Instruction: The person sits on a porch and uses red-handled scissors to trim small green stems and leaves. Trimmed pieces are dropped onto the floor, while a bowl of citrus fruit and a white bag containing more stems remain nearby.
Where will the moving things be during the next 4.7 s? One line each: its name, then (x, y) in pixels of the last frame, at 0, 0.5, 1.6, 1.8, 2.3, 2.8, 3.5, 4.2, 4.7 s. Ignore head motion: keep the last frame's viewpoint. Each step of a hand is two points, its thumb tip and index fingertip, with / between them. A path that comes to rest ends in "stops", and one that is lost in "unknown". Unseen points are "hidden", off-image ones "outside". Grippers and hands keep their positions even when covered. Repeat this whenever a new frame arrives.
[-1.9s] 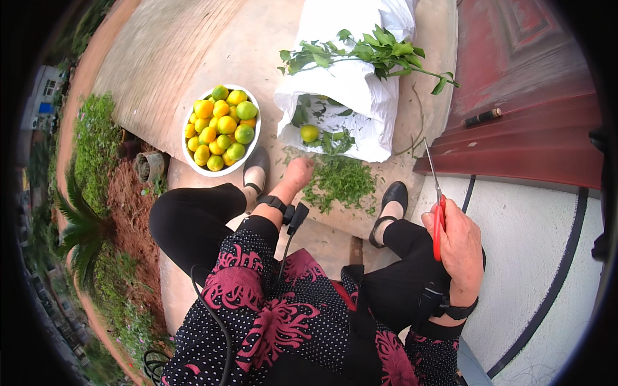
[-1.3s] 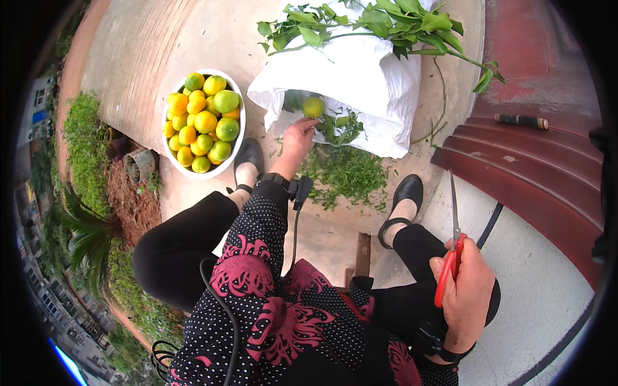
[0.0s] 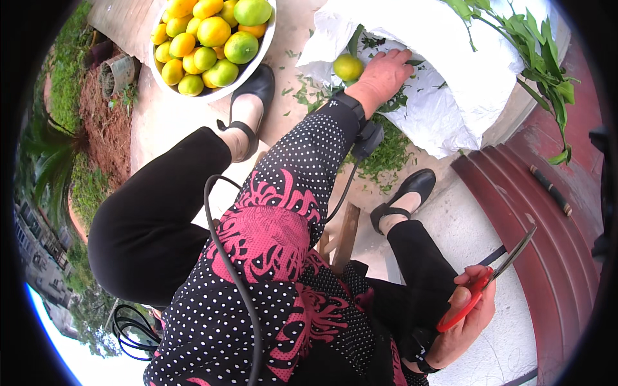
red-handled scissors: (486, 278) (482, 271) (486, 271) (487, 270) (479, 274) (471, 279) (473, 275) (463, 285) (456, 286)
left hand: (399, 74)/(405, 71) (403, 64)/(409, 61) (396, 76)/(400, 70) (412, 79)/(419, 73) (447, 65)/(451, 59) (433, 77)/(438, 68) (425, 96)/(436, 92) (337, 51)/(348, 43) (341, 76)/(337, 51)
right hand: (461, 282)/(470, 270) (452, 277)/(467, 268) (455, 274)/(472, 265) (458, 274)/(474, 265) (454, 271)/(466, 268) (448, 276)/(466, 270) (446, 275)/(469, 267) (439, 296)/(466, 286) (429, 301)/(461, 290)

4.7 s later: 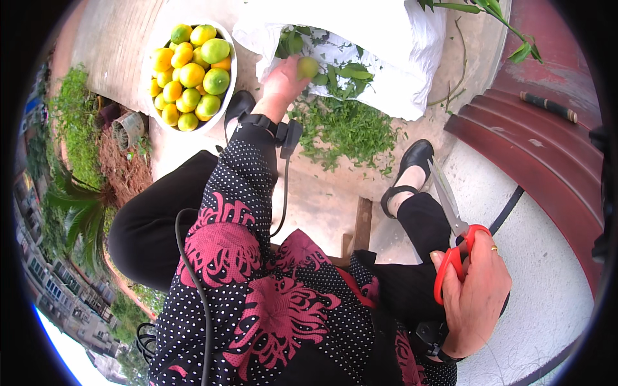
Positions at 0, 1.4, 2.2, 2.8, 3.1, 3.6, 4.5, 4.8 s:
red-handled scissors: (461, 236) (462, 231) (456, 260) (506, 304) (520, 308) (530, 307) (505, 253) (486, 249)
small bunch of green leaves: hidden hidden (418, 275) (468, 291) (490, 286) (497, 276) (473, 233) (455, 228)
left hand: (308, 80)/(298, 59) (326, 89)/(325, 85) (412, 288)/(420, 274) (313, 113)/(312, 109) (334, 109)/(328, 100) (343, 104)/(340, 89) (390, 139)/(386, 106) (400, 229)/(409, 192)
right hand: (433, 261)/(469, 240) (440, 256)/(472, 238) (414, 274)/(418, 251) (467, 303)/(460, 295) (484, 298)/(481, 288) (488, 289)/(488, 277) (470, 246)/(472, 229) (451, 242)/(454, 223)

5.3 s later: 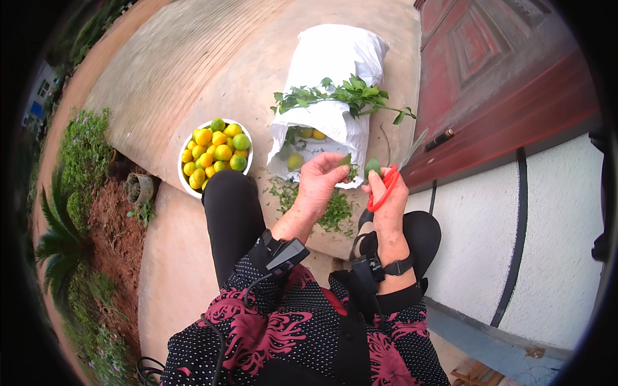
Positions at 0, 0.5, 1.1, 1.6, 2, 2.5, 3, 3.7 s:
red-handled scissors: (394, 174) (392, 176) (378, 177) (382, 176) (384, 176) (389, 176) (395, 176) (397, 176)
left hand: (346, 167)/(345, 158) (321, 160)/(319, 153) (349, 173)/(350, 162) (352, 175)/(358, 162) (352, 173)/(354, 158) (354, 172)/(350, 151) (361, 178)/(358, 165) (361, 184)/(360, 177)
right hand: (371, 172)/(372, 173) (371, 172)/(370, 176) (359, 176)/(361, 177) (360, 174)/(364, 174) (362, 174)/(363, 172) (367, 172)/(370, 170) (371, 172)/(370, 172) (373, 173)/(372, 176)

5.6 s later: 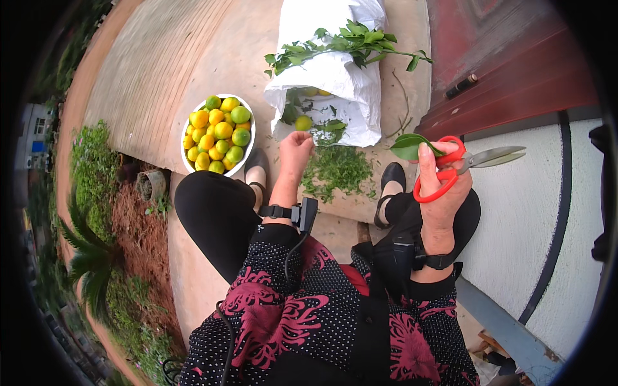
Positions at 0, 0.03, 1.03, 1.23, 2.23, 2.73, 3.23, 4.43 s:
red-handled scissors: (460, 165) (459, 167) (477, 151) (476, 151) (438, 139) (433, 136) (431, 139) (449, 155)
small bunch of green leaves: (410, 147) (412, 148) (433, 155) (433, 155) (401, 140) (394, 136) (394, 139) (407, 149)
left hand: (315, 142)/(315, 139) (312, 148)/(312, 145) (341, 159)/(338, 157) (337, 155)/(336, 156) (354, 122)/(350, 111) (380, 142)/(380, 140) (384, 143)/(377, 141) (333, 172)/(334, 154)
right hand: (421, 148)/(427, 145) (423, 149)/(430, 145) (443, 150)/(453, 149) (443, 151)/(452, 149) (409, 137)/(413, 135) (406, 134)/(407, 133) (400, 139)/(405, 135) (417, 154)/(424, 146)

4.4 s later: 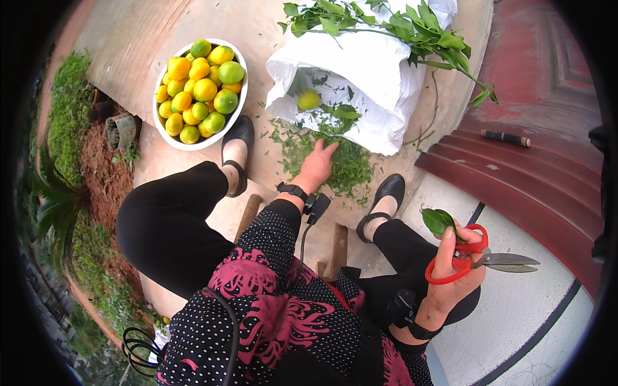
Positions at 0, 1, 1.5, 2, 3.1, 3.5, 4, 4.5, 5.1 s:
red-handled scissors: (478, 259) (469, 254) (452, 226) (433, 224) (471, 235) (463, 241) (459, 243) stops
small bunch of green leaves: (438, 222) (429, 216) (417, 208) (405, 212) (433, 213) (430, 213) (427, 214) stops
left hand: (327, 163)/(334, 143) (334, 148)/(332, 145) (346, 140)/(351, 143) (392, 210)/(391, 209) (281, 153)/(274, 141) (301, 150)/(300, 141) (296, 172)/(292, 156) (278, 149)/(276, 144) (284, 162)/(276, 158)
right hand: (446, 233)/(458, 231) (436, 228)/(446, 224) (428, 214)/(435, 211) (412, 214)/(417, 207) (441, 219)/(450, 214) (436, 222)/(447, 215) (433, 222)/(443, 216) stops

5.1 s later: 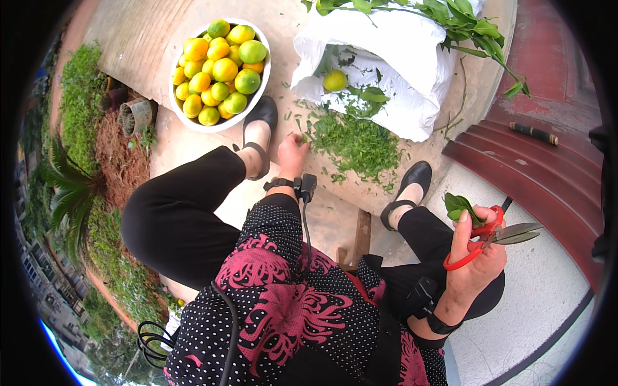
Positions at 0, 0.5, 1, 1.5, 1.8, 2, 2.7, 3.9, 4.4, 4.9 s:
red-handled scissors: (488, 238) (476, 220) (486, 211) (497, 213) (502, 222) (502, 229) (486, 232) (496, 249) (519, 293) (525, 305)
small bunch of green leaves: (459, 207) (448, 204) (454, 205) (453, 199) (450, 200) (459, 202) (449, 195) (467, 214) (503, 248) (507, 258)
left hand: (307, 145)/(300, 140) (336, 122)/(335, 118) (437, 206)/(442, 199) (439, 198)/(444, 190) (422, 178)/(429, 163) (341, 144)/(339, 138) (318, 139)/(315, 139) (328, 125)/(329, 126) (340, 129)/(336, 124) (411, 155)/(412, 148)
right hand: (464, 215)/(474, 210) (455, 209)/(465, 204) (457, 203)/(464, 197) (459, 205)/(465, 196) (464, 207)/(473, 203) (472, 209)/(480, 209) (459, 208)/(470, 202) (476, 226)/(485, 226) (505, 260)/(516, 261) (511, 270)/(520, 270)

